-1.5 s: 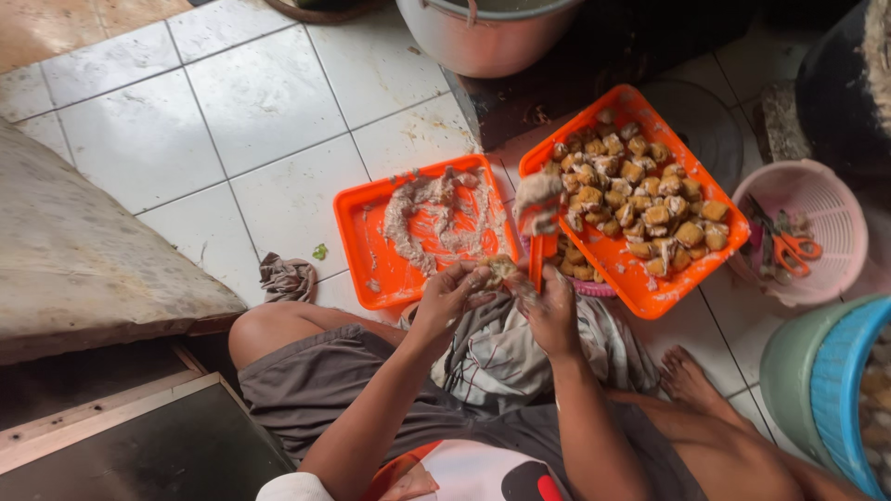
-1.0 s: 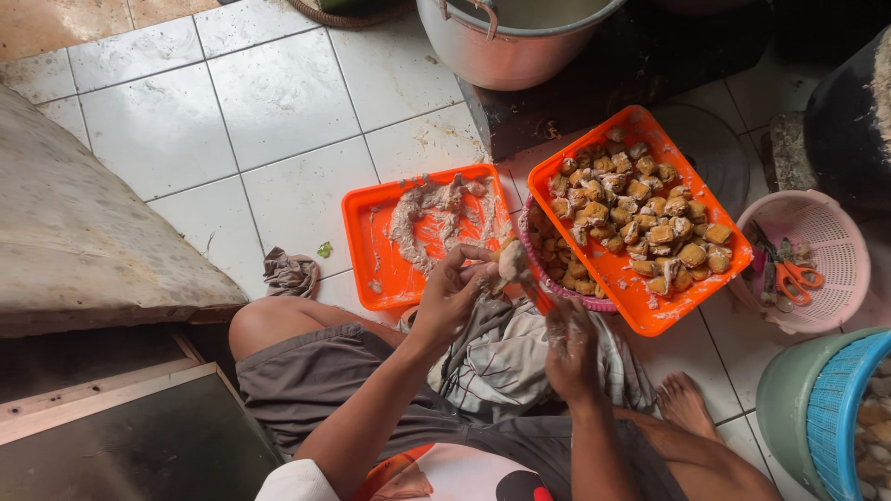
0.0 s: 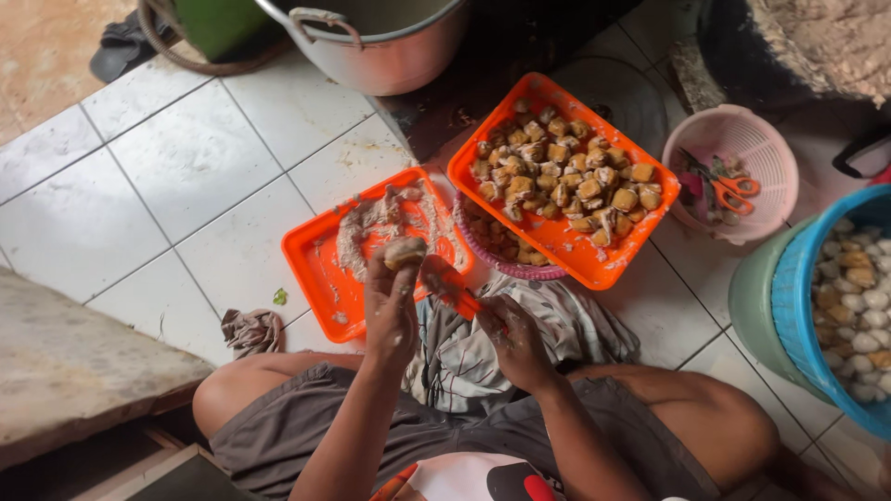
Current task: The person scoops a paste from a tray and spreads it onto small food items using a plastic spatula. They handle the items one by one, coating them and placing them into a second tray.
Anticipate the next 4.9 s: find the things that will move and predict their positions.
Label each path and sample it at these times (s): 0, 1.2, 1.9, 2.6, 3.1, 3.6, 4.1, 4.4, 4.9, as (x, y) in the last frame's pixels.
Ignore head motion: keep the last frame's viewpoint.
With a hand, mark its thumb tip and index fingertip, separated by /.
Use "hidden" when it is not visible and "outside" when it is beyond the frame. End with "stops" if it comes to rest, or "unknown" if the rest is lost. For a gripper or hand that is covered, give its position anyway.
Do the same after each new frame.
orange plastic spatula: (457, 294) (458, 236) (446, 221) (510, 264) (516, 257) (511, 256) (468, 283) (444, 276) (393, 267)
fried tofu piece: hidden hidden hidden (466, 277) (456, 283) (462, 291) (423, 338) (398, 373) (382, 376)
left hand: (409, 268)/(404, 246) (364, 330)/(361, 318) (360, 341)/(359, 330) (342, 271)/(403, 242) (443, 292)/(447, 284) (465, 309)/(449, 286) (418, 340)/(414, 341) (396, 372)/(391, 376) (381, 375)/(379, 379)
right hand: (490, 317)/(481, 312) (466, 245)/(470, 241) (463, 239)/(467, 217) (473, 294)/(472, 274) (472, 294)/(473, 285) (474, 288)/(467, 290) (460, 318)/(456, 309) (452, 291)/(456, 282) (400, 275)/(398, 277)

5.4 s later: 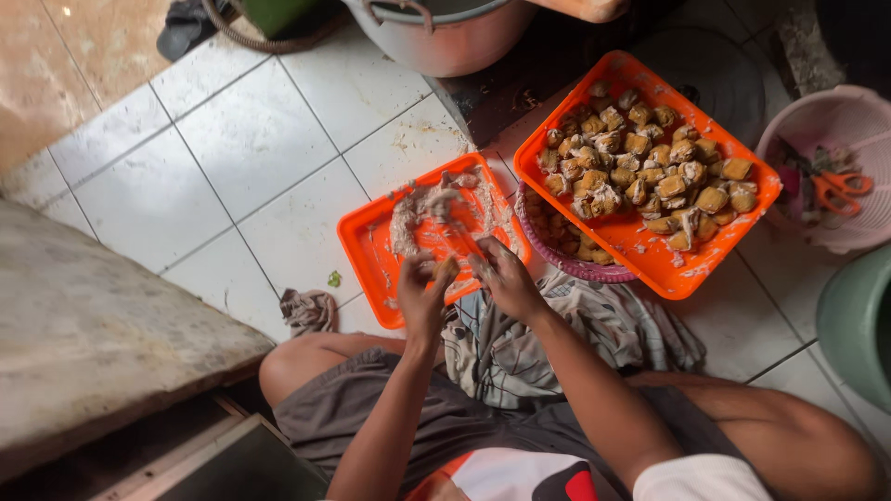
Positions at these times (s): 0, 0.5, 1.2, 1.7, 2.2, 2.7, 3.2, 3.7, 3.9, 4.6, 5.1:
orange plastic spatula: (466, 245) (468, 293) (443, 249) (437, 242) (489, 267) (556, 279) (624, 301) (769, 313) (754, 290) (762, 363) (734, 354)
fried tofu piece: (434, 270) (461, 328) (408, 339) (395, 306) (457, 248) (500, 264) (528, 267) (585, 212) hidden hidden hidden
left hand: (446, 268)/(433, 260) (449, 330)/(453, 319) (405, 347)/(406, 350) (387, 306)/(392, 308) (451, 268)/(447, 255) (499, 295)/(490, 262) (535, 276)/(534, 259) (602, 226)/(592, 198) (523, 280)/(514, 258) (602, 257)/(588, 236) (617, 275)/(616, 249)
right hand: (472, 258)/(466, 254) (473, 319)/(468, 318) (453, 257)/(452, 257) (447, 243)/(442, 251) (516, 292)/(505, 290) (561, 299)/(569, 285) (634, 322)/(607, 316) (746, 334)/(722, 335) (707, 303)/(716, 326) (703, 374)/(718, 392) (682, 371)/(700, 389)

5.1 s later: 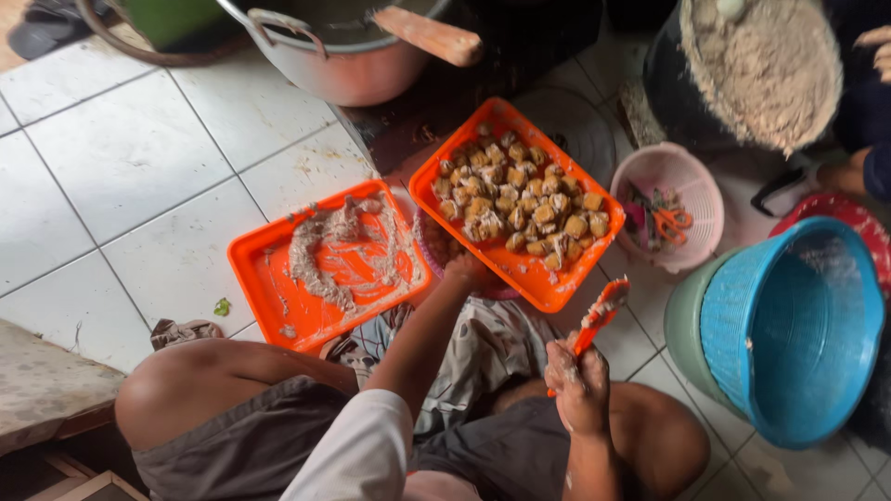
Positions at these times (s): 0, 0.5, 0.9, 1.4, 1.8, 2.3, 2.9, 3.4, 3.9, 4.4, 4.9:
orange plastic spatula: (592, 326) (555, 318) (463, 271) (364, 264) (359, 267) (366, 272) (373, 256) (411, 280) (602, 294) (599, 298) (447, 265)
wire skimmer with wooden handle: (393, 19) (393, 19) (393, 19) (393, 19) (388, 42) outside outside (737, 54) hidden hidden hidden
left hand: (508, 279)/(506, 257) (506, 267)/(498, 244) (430, 306)/(445, 296) (368, 311)/(383, 316) (365, 313)/(379, 321) (371, 313)/(388, 321) (379, 304)/(393, 314) (409, 322)/(425, 322) (517, 314)/(512, 307) (502, 283)/(499, 269) (405, 322)/(396, 304)
right hand: (555, 347)/(570, 361) (536, 342)/(535, 350) (455, 295)/(442, 285) (522, 64)/(468, 98) (416, 63)/(410, 78) (484, 118)/(485, 83) (787, 66)/(764, 52) (759, 121)/(694, 95) (583, 322)/(569, 321) (573, 336)/(560, 326) (424, 314)/(430, 307)

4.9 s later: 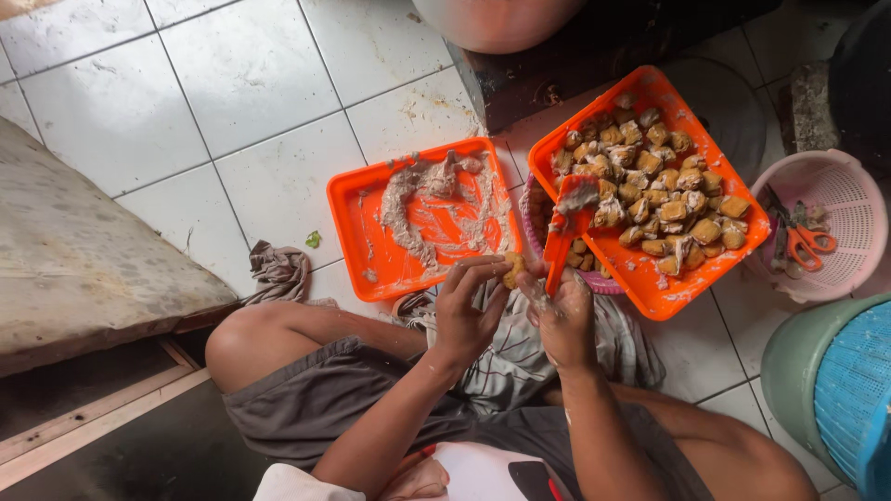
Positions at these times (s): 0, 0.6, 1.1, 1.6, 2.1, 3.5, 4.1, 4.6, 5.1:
orange plastic spatula: (562, 234) (565, 236) (525, 267) (569, 276) (523, 274) (528, 275) (661, 315) (680, 311) (667, 343)
fried tofu piece: (512, 270) (506, 282) (480, 251) (492, 235) (494, 251) (489, 266) (588, 238) stops
left hand: (506, 284)/(503, 263) (488, 271)/(498, 267) (485, 239)/(488, 237) (471, 244)/(481, 218) (465, 256)/(491, 234) (493, 279)/(478, 254) (596, 248)/(602, 204) (529, 237)/(539, 231) (564, 240)/(555, 230)
right hand: (525, 280)/(531, 274) (527, 292)/(533, 279) (532, 300)/(516, 304) (571, 303)/(575, 297) (536, 298)/(535, 264) (549, 320)/(531, 288) (654, 336)/(634, 314) (638, 340)/(626, 320) (624, 364)/(616, 345)

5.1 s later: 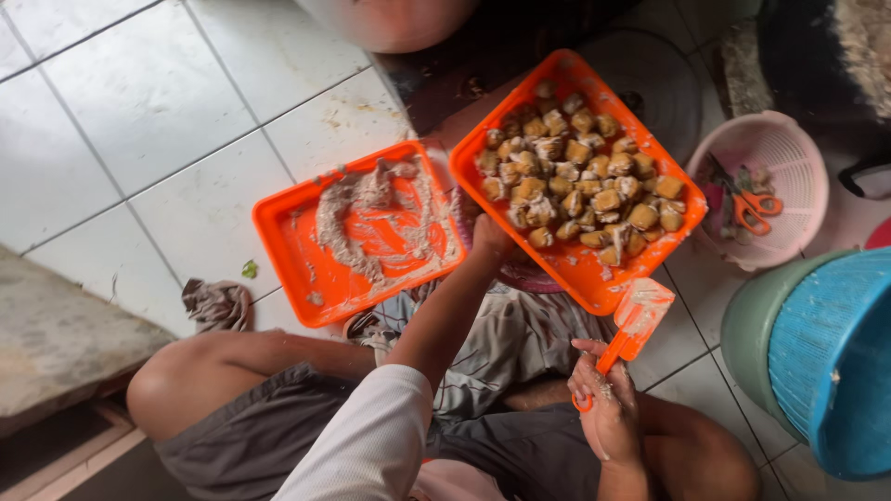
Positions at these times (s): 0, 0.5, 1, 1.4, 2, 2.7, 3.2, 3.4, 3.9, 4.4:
orange plastic spatula: (626, 334) (604, 322) (441, 264) (406, 206) (393, 199) (446, 249) (471, 296) (470, 299) (482, 301) (446, 321)
fried tofu piece: hidden hidden (401, 281) (354, 323) (357, 312) (422, 292) (415, 265) (425, 268) (424, 296) (389, 317)
left hand: (522, 230)/(511, 221) (524, 233)/(514, 222) (407, 284)/(400, 285) (359, 330)/(349, 320) (336, 307)/(354, 296) (401, 306)/(400, 284) (399, 281)/(403, 278) (416, 304)/(415, 284) (427, 332)/(415, 284) (378, 327)/(369, 306)
right hand: (587, 363)/(578, 343) (573, 357)/(560, 338) (447, 272)/(442, 274) (403, 214)/(396, 216) (399, 218)/(393, 224) (432, 301)/(427, 289) (484, 318)/(461, 333) (475, 329)/(463, 320) (506, 324)/(496, 293) (472, 347)/(463, 314)

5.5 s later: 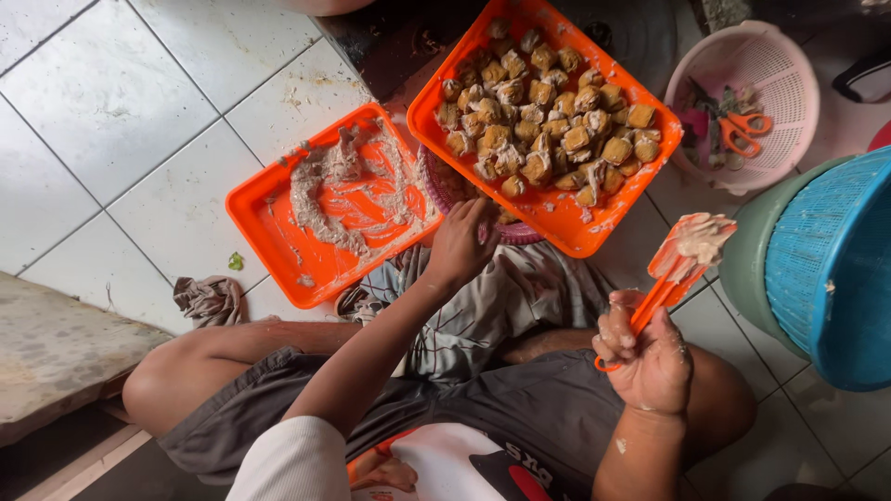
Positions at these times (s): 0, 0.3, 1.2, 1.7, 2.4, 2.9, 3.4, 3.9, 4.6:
orange plastic spatula: (665, 281) (652, 273) (551, 260) (548, 255) (511, 281) (503, 272) (530, 264) (514, 264) (505, 283)
fried tofu piece: hidden hidden (478, 279) (492, 284) (465, 276) (455, 280) (450, 254) (433, 294) (449, 264)
left hand: (502, 230)/(499, 209) (527, 236)/(512, 209) (488, 270)/(493, 277) (480, 290)/(487, 282) (468, 272)/(460, 278) (450, 284)/(443, 236) (439, 266)/(440, 226) (401, 327)/(431, 246) (455, 286)/(451, 254)
right hand: (664, 308)/(613, 296) (648, 304)/(602, 294) (486, 300)/(506, 284) (512, 283)/(504, 285) (508, 302)/(483, 301) (502, 306)/(494, 294) (533, 304)/(530, 304) (530, 298)/(527, 284) (530, 308)/(521, 296)

